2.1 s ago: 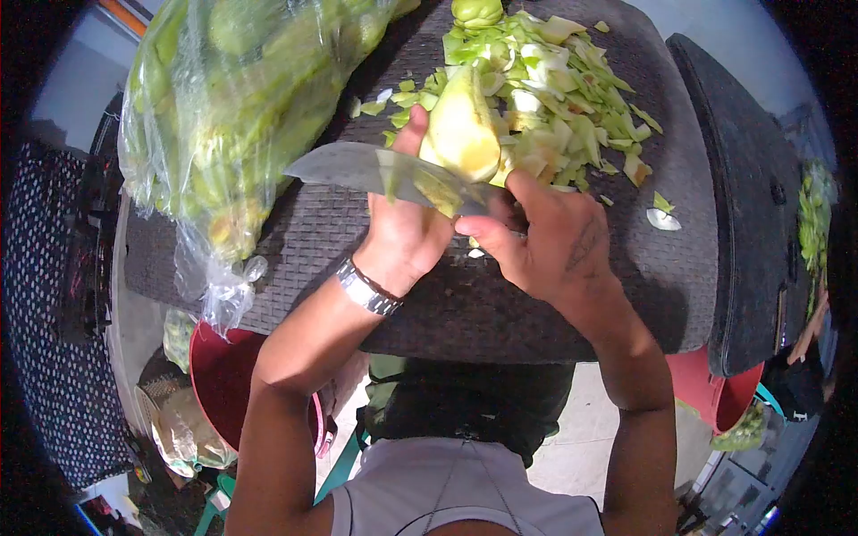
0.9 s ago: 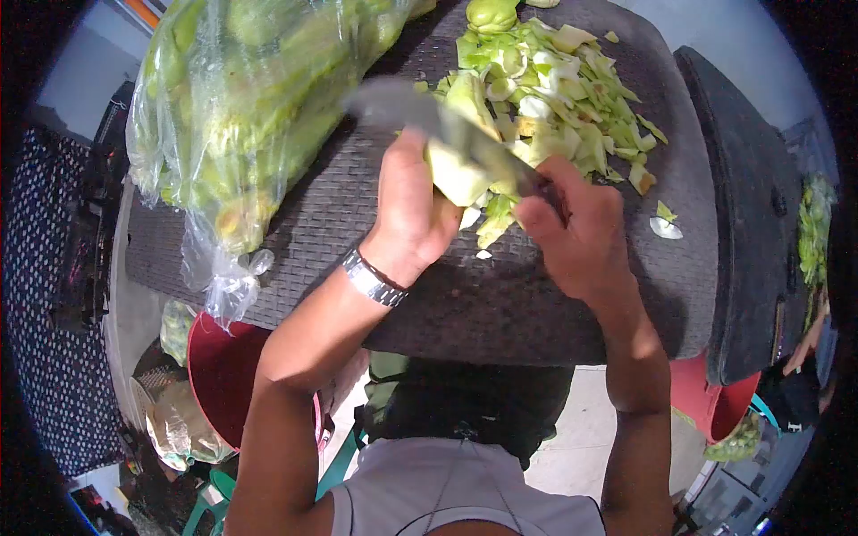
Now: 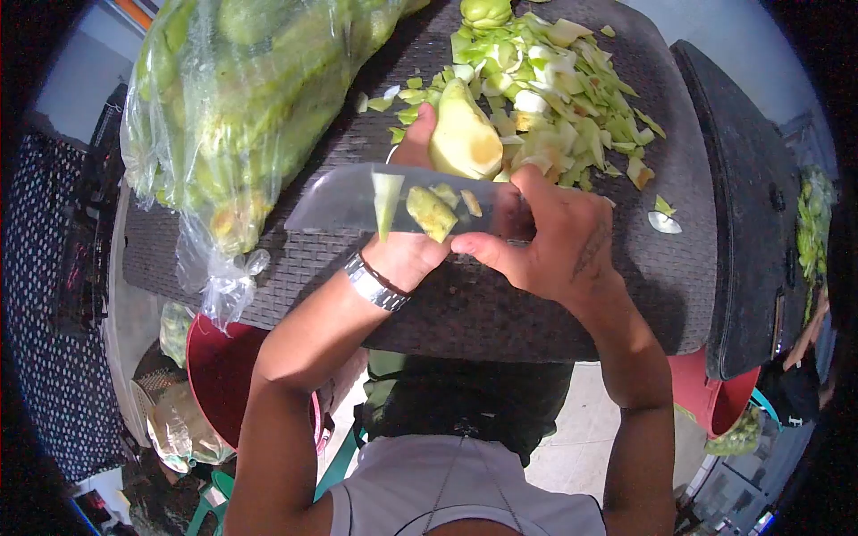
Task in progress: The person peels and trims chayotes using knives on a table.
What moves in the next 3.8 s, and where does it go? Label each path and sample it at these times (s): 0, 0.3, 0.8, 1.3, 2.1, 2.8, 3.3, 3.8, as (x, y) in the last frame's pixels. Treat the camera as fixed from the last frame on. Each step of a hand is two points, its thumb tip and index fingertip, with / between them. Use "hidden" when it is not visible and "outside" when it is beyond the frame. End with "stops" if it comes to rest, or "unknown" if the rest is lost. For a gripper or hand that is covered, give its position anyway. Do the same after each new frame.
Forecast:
large knife with red-brown handle: (453, 206) (455, 199) (544, 105) (456, 191) (510, 146) (558, 96) (484, 161) (578, 90)
peeled chayote: (464, 134) (467, 133) (459, 137) (467, 134) (441, 123) (486, 161) stops
left hand: (420, 104)/(492, 119) (425, 103)/(484, 113) (423, 95)/(471, 94) (429, 107)/(482, 112) (403, 89)/(450, 87) (463, 113)/(502, 122) (453, 125)/(473, 116) (464, 118)/(499, 135)
right hand: (455, 253)/(521, 210) (460, 242)/(525, 203) (573, 131)/(597, 157) (472, 225)/(519, 202) (525, 178)/(573, 165) (543, 137)/(579, 162) (494, 200)/(546, 182) (588, 120)/(611, 144)

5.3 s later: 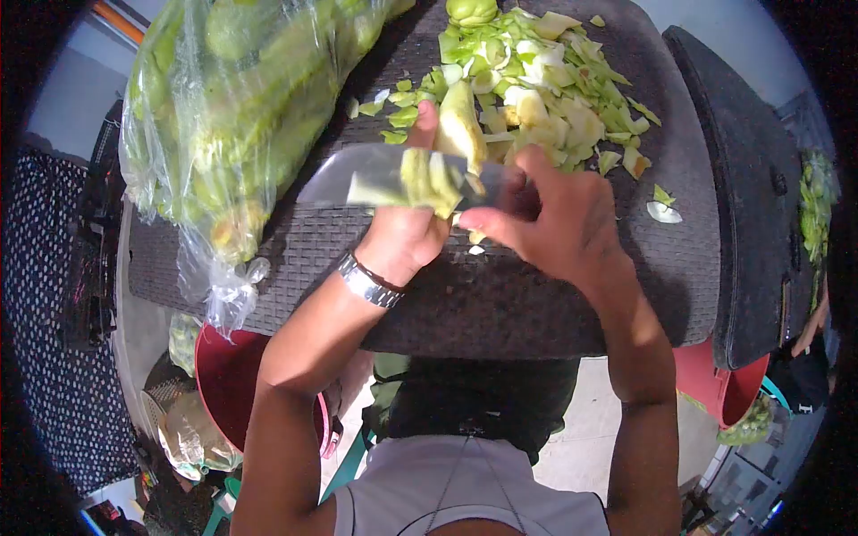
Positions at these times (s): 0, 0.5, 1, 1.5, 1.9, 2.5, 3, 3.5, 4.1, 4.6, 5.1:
large knife with red-brown handle: (456, 184) (459, 180) (538, 90) (498, 153) (601, 74) (550, 96) (442, 219) (458, 201) (461, 184) (537, 85) (505, 134)
peeled chayote: (459, 134) (470, 145) (476, 167) (480, 173) (470, 161) (492, 177) (454, 149) (457, 144) (464, 139) (472, 148) (477, 161)
left hand: (419, 105)/(469, 112) (438, 113)/(475, 111) (444, 114)/(483, 128) (450, 132)/(476, 127) (450, 103)/(499, 129) (480, 128)/(511, 148) (411, 100)/(501, 136) (423, 98)/(500, 122) (429, 108)/(489, 113) (438, 100)/(492, 117) (444, 125)/(481, 129)
right hand: (462, 229)/(525, 191) (474, 218)/(522, 190) (548, 135)/(584, 140) (507, 190)/(549, 158) (603, 104)/(625, 129) (531, 136)/(563, 154) (444, 272)/(512, 200) (453, 246)/(522, 197) (470, 226)/(529, 192) (543, 130)/(576, 146) (499, 178)/(557, 162)

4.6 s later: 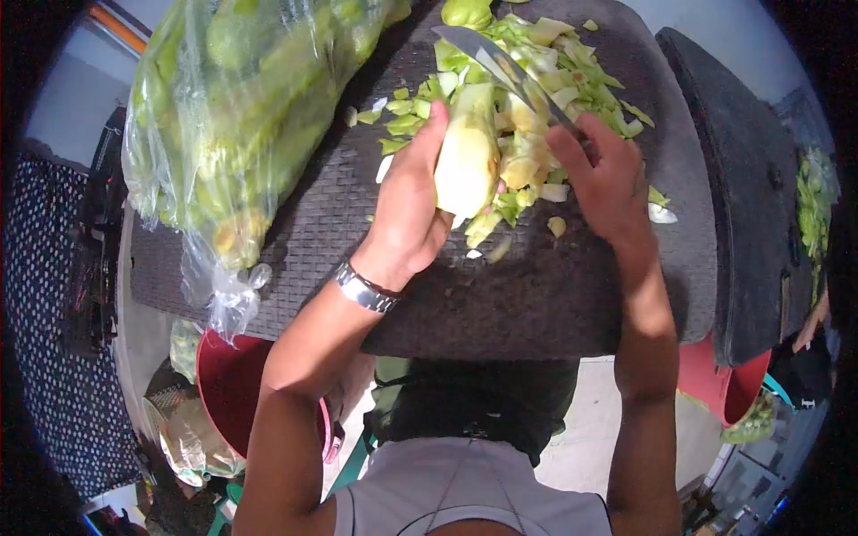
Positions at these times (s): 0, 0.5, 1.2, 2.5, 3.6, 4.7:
large knife with red-brown handle: (530, 91) (498, 140) (487, 165) (448, 210) (460, 198) (527, 105)
peeled chayote: (466, 154) (472, 167) (464, 156) (446, 150) (457, 138) (456, 163)
left hand: (434, 108)/(486, 124) (440, 132)/(476, 135) (420, 123)/(467, 130) (412, 119)/(484, 125) (413, 115)/(475, 121) (421, 113)/(477, 119)
right hand: (535, 135)/(569, 150) (493, 182)/(551, 165) (489, 195)/(539, 176) (445, 255)/(507, 198) (467, 235)/(521, 194) (525, 138)/(568, 148)

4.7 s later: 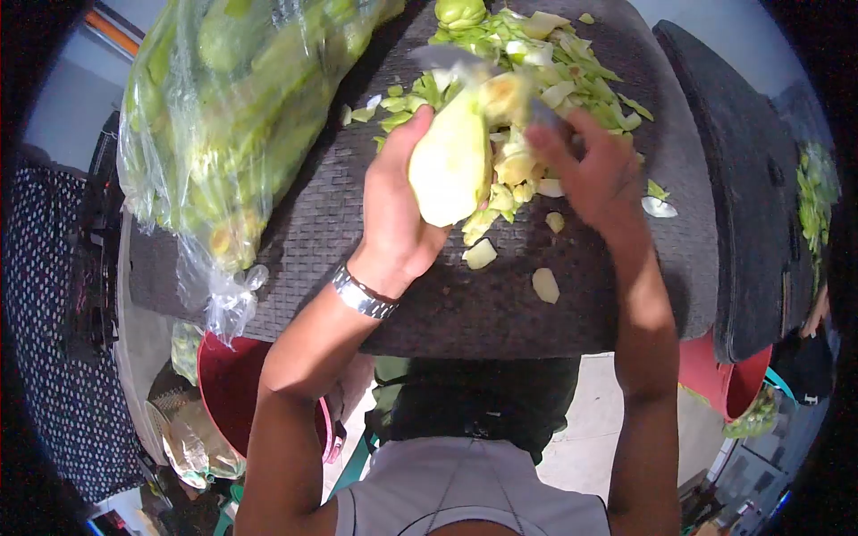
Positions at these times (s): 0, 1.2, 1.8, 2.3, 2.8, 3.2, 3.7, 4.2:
large knife with red-brown handle: (523, 99) (466, 170) (510, 120) (559, 77) (525, 100) (519, 112) (533, 100) (528, 117)
peeled chayote: (450, 159) (453, 136) (449, 160) (459, 155) (471, 162) (465, 163) (499, 184) (513, 203)
left hand: (414, 110)/(471, 114) (407, 119)/(445, 111) (425, 120)/(471, 130) (432, 117)/(475, 131) (440, 129)/(485, 142) (435, 128)/(476, 141) (525, 188)/(511, 131) (532, 227)/(502, 96)
right hand: (521, 132)/(566, 143) (471, 206)/(534, 182) (515, 155)/(562, 150) (557, 127)/(571, 135) (527, 139)/(571, 157) (525, 142)/(573, 156) (551, 154)/(586, 121) (563, 159)/(587, 109)

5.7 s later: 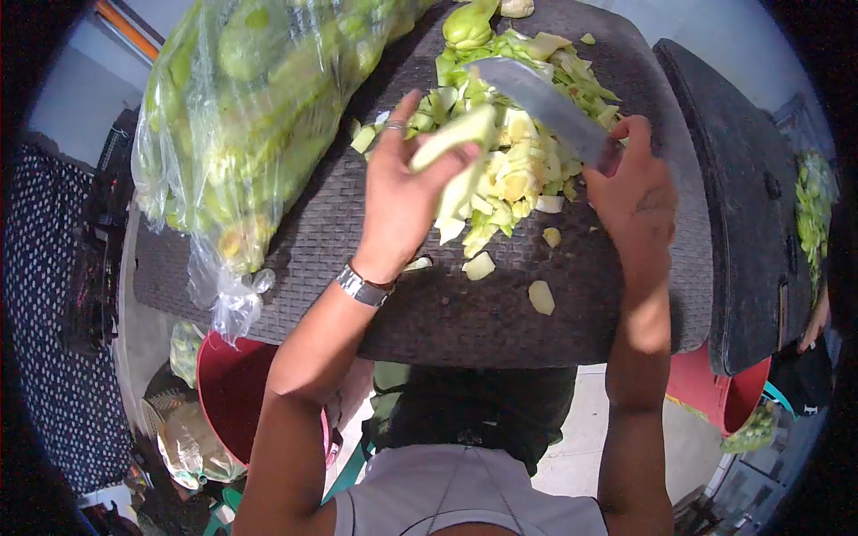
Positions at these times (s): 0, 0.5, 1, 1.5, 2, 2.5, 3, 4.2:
large knife with red-brown handle: (574, 123) (480, 157) (486, 132) (475, 117) (488, 126) (478, 131) (496, 150) (521, 149)
peeled chayote: (456, 158) (478, 188) (403, 130) (375, 120) (391, 125) (380, 129) (405, 142) (483, 143)
pile of chayote peels: (526, 121) (526, 121) (523, 138) (529, 92) (539, 91) (538, 102) (521, 88) (521, 88)
left hand: (472, 150)/(415, 97) (494, 189)/(504, 171) (393, 113)/(439, 100) (323, 108)/(399, 65) (349, 108)/(422, 69) (333, 114)/(410, 71) (377, 123)/(448, 101) (509, 127)/(513, 126)
right hand: (594, 165)/(620, 135) (519, 201)/(545, 152) (461, 305)/(462, 291) (467, 128)/(454, 104) (471, 169)/(470, 148) (414, 180)/(405, 161) (609, 211)/(643, 177) (535, 181)/(536, 135)

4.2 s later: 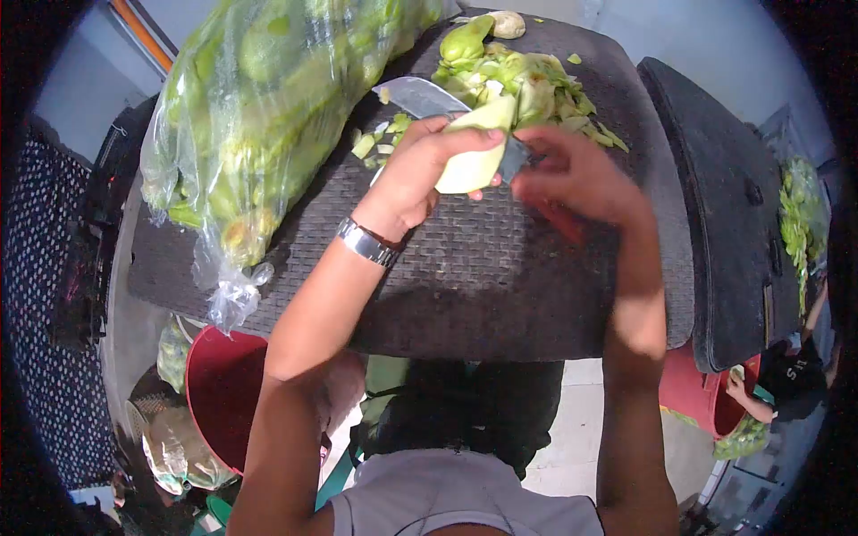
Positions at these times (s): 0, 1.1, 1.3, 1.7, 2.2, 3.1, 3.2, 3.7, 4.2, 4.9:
large knife with red-brown handle: (507, 154) (481, 146) (521, 121) (542, 103) (537, 113) (430, 211) (429, 212) (416, 211) (414, 210) (418, 197)
peeled chayote: (473, 147) (455, 148) (466, 149) (449, 159) (452, 139) (420, 164) (420, 166) (423, 166) (427, 168) (433, 169)
left hand: (496, 132)/(500, 134) (479, 174)/(472, 145) (489, 175)/(477, 136) (457, 129)/(465, 138) (423, 108)/(451, 113) (395, 131)/(435, 118) (398, 124)/(435, 116) (405, 125)/(433, 118) (402, 128)/(435, 116) (405, 126)/(440, 114)
right hand: (519, 183)/(520, 144) (490, 182)/(516, 166) (540, 135)/(557, 154) (563, 113)/(568, 167) (555, 114)/(542, 169) (437, 244)/(460, 157) (430, 245)/(462, 157) (426, 241)/(455, 148) (423, 242)/(455, 143) (434, 221)/(458, 134)

